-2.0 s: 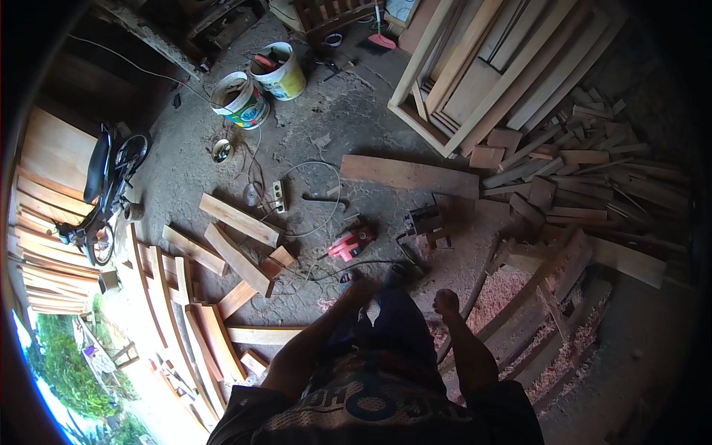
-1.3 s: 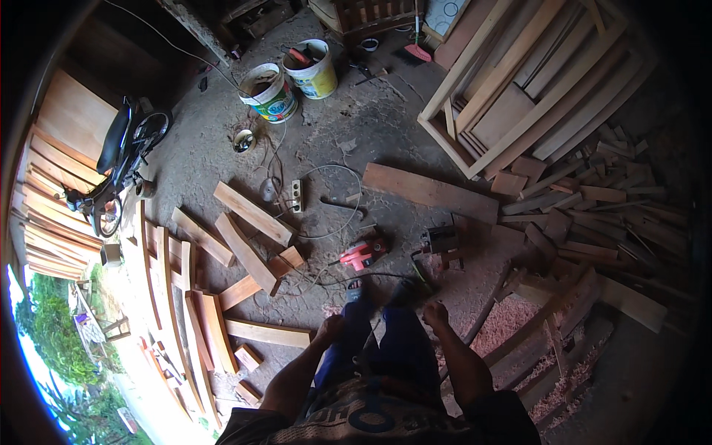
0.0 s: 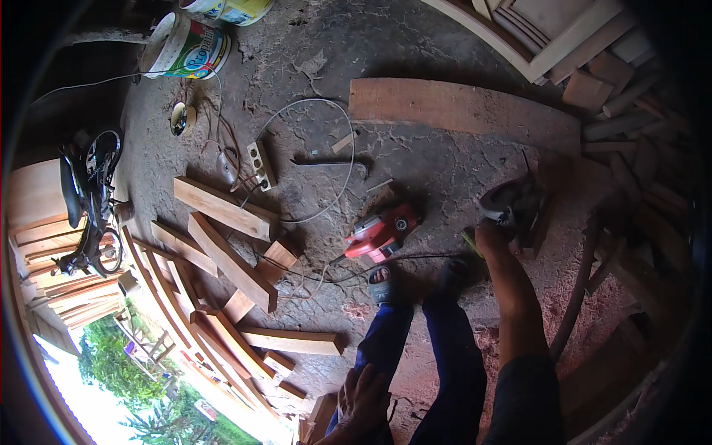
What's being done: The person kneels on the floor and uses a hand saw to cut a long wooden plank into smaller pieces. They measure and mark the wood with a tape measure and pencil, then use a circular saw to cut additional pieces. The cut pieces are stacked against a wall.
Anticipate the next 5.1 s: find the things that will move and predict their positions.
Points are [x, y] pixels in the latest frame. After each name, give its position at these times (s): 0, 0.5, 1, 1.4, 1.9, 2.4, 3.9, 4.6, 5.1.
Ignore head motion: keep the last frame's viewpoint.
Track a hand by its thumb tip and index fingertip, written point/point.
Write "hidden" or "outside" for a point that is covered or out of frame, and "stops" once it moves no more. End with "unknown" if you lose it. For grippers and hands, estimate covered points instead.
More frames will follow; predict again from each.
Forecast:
circular saw: [514, 207] [536, 346] outside outside outside outside outside outside outside
wooden saw guide with metal rod: [543, 226] [488, 372] [371, 437] outside outside outside [494, 209] [463, 341] hidden
left hand: [388, 397]/[383, 377] [395, 369]/[391, 356] [389, 373]/[389, 368] [403, 376]/[403, 368] [387, 386]/[379, 372] [353, 399]/[350, 380] [427, 241]/[431, 236] [428, 358]/[423, 352] outside
right hand: [476, 235]/[477, 224] [525, 351]/[532, 308] outside outside outside outside outside/[504, 432] outside outside

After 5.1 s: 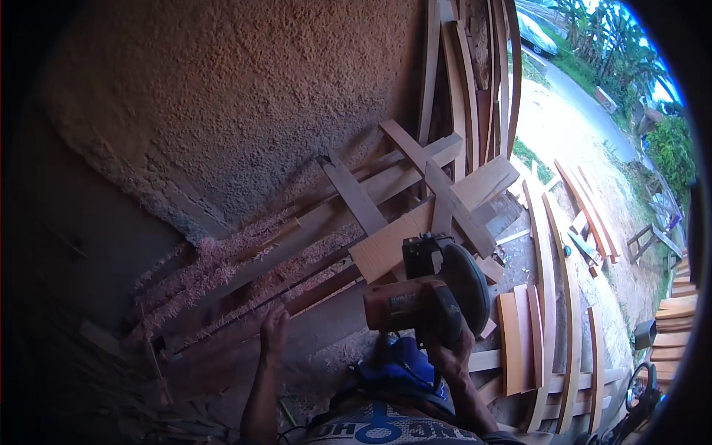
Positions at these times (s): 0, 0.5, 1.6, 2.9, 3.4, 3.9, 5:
circular saw: [432, 295] [535, 271] [532, 240] [501, 243] [500, 241] [500, 241] [491, 226]
left hand: [288, 315]/[285, 308] [443, 234]/[414, 209] [447, 232]/[427, 208] [434, 219]/[419, 208] [435, 219]/[420, 209] stops
right hand: [424, 330]/[435, 310] [533, 284]/[538, 273] [535, 258]/[538, 249] [509, 268]/[511, 263] [510, 264]/[511, 257] [510, 266]/[511, 257] [502, 252]/[499, 240]

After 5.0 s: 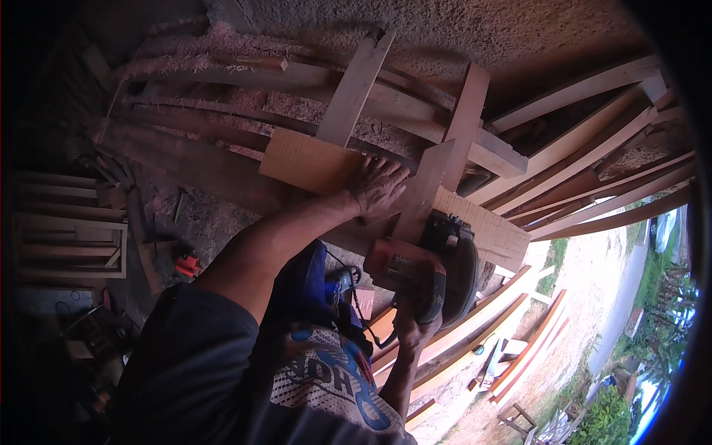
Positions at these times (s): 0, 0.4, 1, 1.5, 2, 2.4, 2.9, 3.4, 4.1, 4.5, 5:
circular saw: [428, 267] [432, 259] [436, 251] [440, 244] [444, 236] [447, 230] [450, 223] [452, 215] [456, 201] [456, 198] [459, 195]
right hand: [403, 299]/[418, 287] [411, 291]/[417, 283] [411, 284]/[420, 278] [417, 274]/[424, 268] [422, 268]/[428, 259] [426, 262]/[432, 251] [430, 253]/[436, 242] [431, 243]/[439, 233] [437, 227]/[447, 212] [438, 227]/[448, 209] [442, 219]/[452, 202]

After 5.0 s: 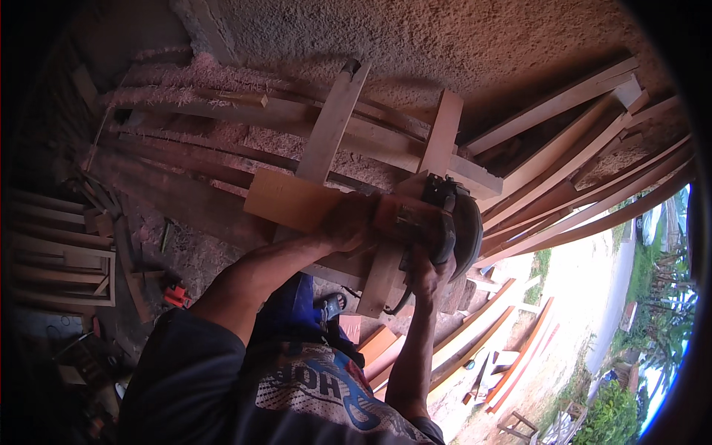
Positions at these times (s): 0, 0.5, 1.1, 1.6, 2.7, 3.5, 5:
circular saw: [433, 224] [431, 227] [430, 224] [430, 223] [452, 223] [414, 395] [367, 308]
left hand: [389, 222]/[384, 210] [395, 223]/[398, 214] [383, 216]/[377, 213] [388, 216]/[377, 215] [375, 222]/[382, 201] [355, 207]/[374, 191] [329, 203]/[351, 182]
right hand: [418, 248]/[427, 231] [414, 245]/[426, 232] [408, 242]/[422, 231] [409, 243]/[423, 230] [440, 244]/[452, 234] [409, 398]/[416, 397] [345, 292]/[346, 292]

